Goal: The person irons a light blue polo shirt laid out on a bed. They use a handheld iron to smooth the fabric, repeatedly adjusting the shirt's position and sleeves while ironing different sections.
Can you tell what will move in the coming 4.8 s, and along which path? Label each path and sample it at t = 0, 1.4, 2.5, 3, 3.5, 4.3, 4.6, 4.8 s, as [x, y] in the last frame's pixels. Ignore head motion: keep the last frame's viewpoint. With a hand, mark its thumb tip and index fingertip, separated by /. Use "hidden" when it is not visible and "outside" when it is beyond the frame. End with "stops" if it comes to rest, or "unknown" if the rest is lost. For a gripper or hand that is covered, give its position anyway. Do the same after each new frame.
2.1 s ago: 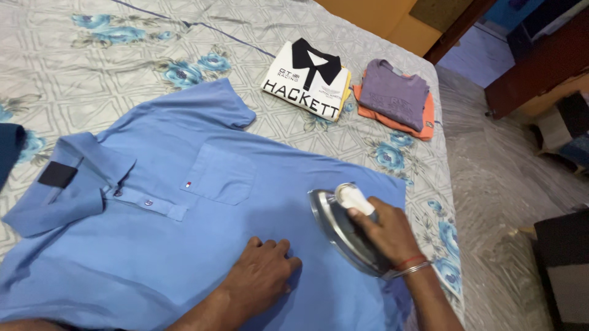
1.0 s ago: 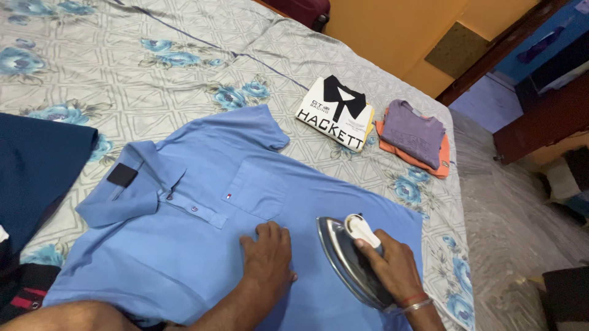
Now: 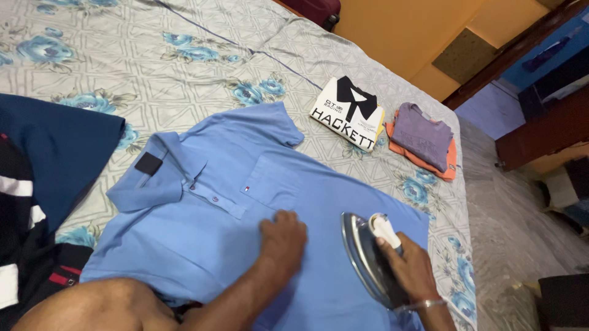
grey and white electric iron: [375, 256] [334, 247] [305, 222] [298, 184] [303, 230] [264, 201] [329, 238] [350, 250]
left hand: [298, 253]/[297, 236] [293, 272]/[279, 222] [244, 219]/[228, 178] [245, 218]/[231, 167] [231, 159]/[224, 139] [206, 151]/[209, 121] [229, 186]/[241, 159] [237, 195]/[244, 173]
right hand: [381, 237]/[390, 246] [333, 224]/[345, 235] [300, 195]/[315, 209] [294, 157]/[309, 169] [294, 205]/[308, 216] [253, 182]/[269, 186] [322, 218]/[336, 223] [345, 226]/[354, 239]

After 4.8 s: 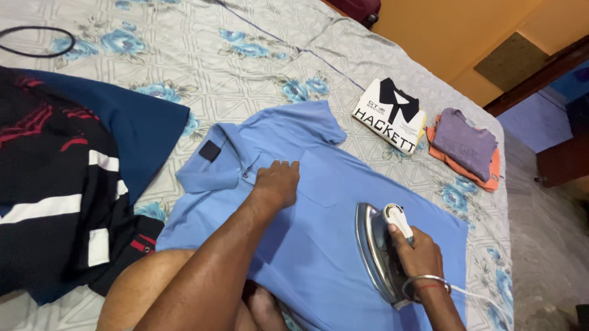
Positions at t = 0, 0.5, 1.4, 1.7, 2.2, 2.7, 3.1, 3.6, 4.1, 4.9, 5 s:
grey and white electric iron: [386, 249] [357, 195] [453, 276] [459, 282] [459, 282] [459, 282] [459, 282] [459, 282] [459, 282] [446, 269] [444, 274]
light blue polo shirt: [304, 221] [304, 221] [304, 221] [304, 221] [302, 213] [301, 213] stops
left hand: [287, 188]/[293, 168] [297, 213]/[296, 164] [312, 213]/[319, 179] [329, 218]/[336, 192] [333, 140]/[344, 135] [330, 131]/[339, 128] [339, 145]/[347, 136] [334, 134]/[336, 127] [346, 160]/[341, 147] [343, 166]/[339, 140] [342, 169]/[338, 139]
right hand: [390, 225]/[396, 238] [364, 169]/[373, 178] [475, 248]/[489, 253] [364, 209]/[375, 190] [360, 192]/[375, 177] [361, 192]/[375, 178] [361, 192]/[374, 177] [359, 191]/[375, 175] [355, 187]/[369, 168] [474, 250]/[484, 257] [474, 249]/[477, 266]

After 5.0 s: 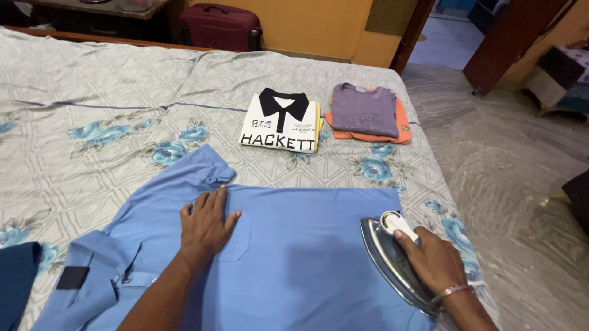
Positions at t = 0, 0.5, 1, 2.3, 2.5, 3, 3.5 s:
grey and white electric iron: [400, 258] [317, 217] [253, 196] [398, 257] [372, 251] [230, 218] [216, 232]
left hand: [239, 213]/[220, 185] [242, 219]/[208, 185] [217, 214]/[195, 183] [271, 314]/[260, 265] outside/[265, 282] [291, 297]/[284, 278] [123, 270]/[114, 269]
right hand: [395, 232]/[411, 245] [302, 195]/[316, 200] [234, 173]/[252, 177] [396, 231]/[409, 244] [365, 233]/[381, 243] [193, 199]/[220, 204] [168, 212]/[199, 218]

